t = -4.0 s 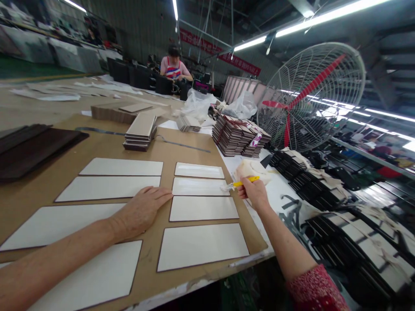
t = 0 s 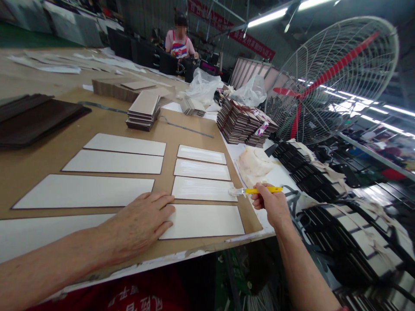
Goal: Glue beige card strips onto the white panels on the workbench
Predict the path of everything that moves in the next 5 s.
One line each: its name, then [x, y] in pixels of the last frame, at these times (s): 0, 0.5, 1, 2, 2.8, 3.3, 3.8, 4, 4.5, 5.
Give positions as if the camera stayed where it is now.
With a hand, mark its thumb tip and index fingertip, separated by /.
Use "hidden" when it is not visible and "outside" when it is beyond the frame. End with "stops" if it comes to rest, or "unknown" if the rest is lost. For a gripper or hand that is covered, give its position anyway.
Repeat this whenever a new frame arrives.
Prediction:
yellow-handled glue brush: [255, 191] [236, 198] [201, 209] [267, 216] [217, 225] [258, 229] [275, 211] [246, 165] [233, 148] [228, 148]
left hand: [170, 217]/[174, 214] [161, 250]/[172, 239] [156, 253]/[166, 244] [151, 256]/[167, 241] [151, 258]/[163, 247] [147, 256]/[162, 245] [145, 241]/[165, 236] [155, 179]/[170, 179] [161, 166]/[178, 158] [163, 165]/[180, 157]
right hand: [256, 183]/[255, 189] [241, 189]/[237, 194] [203, 197]/[201, 206] [267, 207]/[266, 212] [218, 214]/[216, 224] [257, 219]/[256, 227] [277, 201]/[272, 206] [249, 158]/[246, 163] [232, 143]/[231, 149] [228, 144]/[227, 150]

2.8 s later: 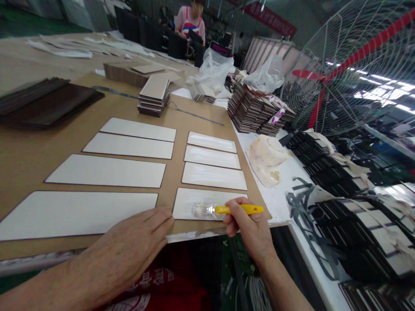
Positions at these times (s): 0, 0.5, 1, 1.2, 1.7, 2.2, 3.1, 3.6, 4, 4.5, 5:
yellow-handled glue brush: [227, 210] [269, 217] [289, 201] [260, 153] [245, 136] [240, 136] [213, 127] [212, 128] [216, 132] [239, 137] [244, 137]
left hand: [164, 235]/[175, 227] [161, 233]/[174, 225] [159, 219]/[177, 217] [167, 163]/[181, 164] [171, 153]/[188, 145] stops
right hand: [229, 199]/[226, 209] [269, 208]/[267, 215] [293, 191]/[286, 196] [264, 145]/[259, 151] [245, 131]/[243, 137] [240, 131]/[238, 137] [212, 118]/[210, 127] [212, 119]/[210, 126] [215, 125]/[215, 131] [237, 132]/[238, 136] [242, 131]/[245, 133]

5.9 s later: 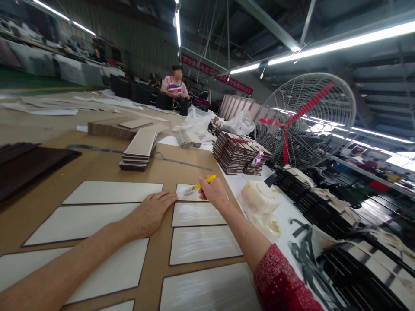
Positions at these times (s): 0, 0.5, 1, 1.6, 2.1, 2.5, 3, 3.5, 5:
yellow-handled glue brush: [200, 185] [227, 179] [144, 167] [114, 172] [133, 172] [160, 175] [158, 165] [107, 179] [141, 179]
left hand: [159, 210]/[178, 198] [159, 212]/[177, 195] [65, 209]/[84, 199] [64, 206]/[81, 200] [64, 206]/[78, 202] [65, 207]/[80, 200] [61, 208]/[77, 200] [47, 208]/[67, 202] [49, 208]/[65, 203]
right hand: [200, 177]/[200, 185] [226, 173]/[225, 176] [147, 161]/[145, 166] [113, 162]/[113, 169] [127, 164]/[130, 169] [155, 168]/[158, 171] [155, 159]/[155, 165] [99, 169]/[102, 176] [132, 174]/[138, 181]

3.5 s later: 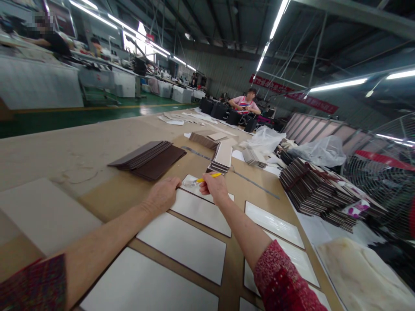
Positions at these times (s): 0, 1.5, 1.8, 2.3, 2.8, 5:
yellow-handled glue brush: [203, 180] [226, 189] [205, 178] [240, 197] [219, 180] hidden
left hand: [172, 188]/[179, 187] [173, 188]/[178, 188] [171, 188]/[178, 187] [181, 189]/[179, 186] stops
right hand: [201, 172]/[200, 176] [221, 182]/[224, 190] [201, 174]/[202, 178] [236, 189]/[237, 193] [218, 173]/[217, 178] unknown

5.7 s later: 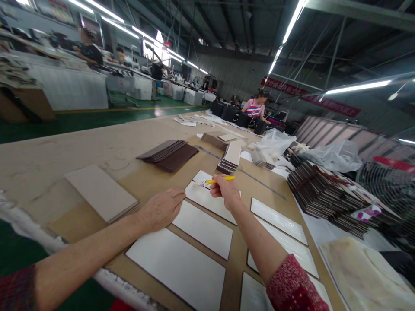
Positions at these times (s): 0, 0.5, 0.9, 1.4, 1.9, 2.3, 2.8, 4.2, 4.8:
yellow-handled glue brush: [215, 181] [215, 185] [233, 195] [252, 204] [244, 195] [230, 192] [211, 178] [250, 202] [219, 193]
right hand: [213, 173]/[211, 179] [212, 178]/[212, 183] [229, 187]/[229, 192] [248, 194]/[249, 202] [243, 193]/[241, 197] [229, 191]/[227, 195] [209, 175]/[207, 178] [249, 199]/[248, 204] [217, 190]/[216, 194]

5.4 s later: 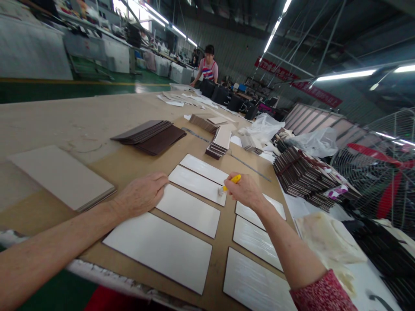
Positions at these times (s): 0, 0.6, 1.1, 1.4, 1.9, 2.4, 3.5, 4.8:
yellow-handled glue brush: [229, 184] [191, 165] [205, 170] [232, 185] [217, 190] [197, 183] [196, 191] [205, 200]
left hand: [163, 187]/[169, 187] [164, 187]/[170, 186] [163, 187]/[169, 187] [163, 187]/[170, 187] [144, 202]/[155, 197] [141, 208]/[152, 204] [142, 209]/[149, 210] [139, 209]/[148, 210]
right hand: [228, 183]/[227, 187] [191, 162]/[189, 165] [201, 161]/[202, 168] [229, 176]/[230, 184] [218, 184]/[217, 186] [198, 176]/[198, 181] [195, 184]/[194, 190] [201, 192]/[199, 202]

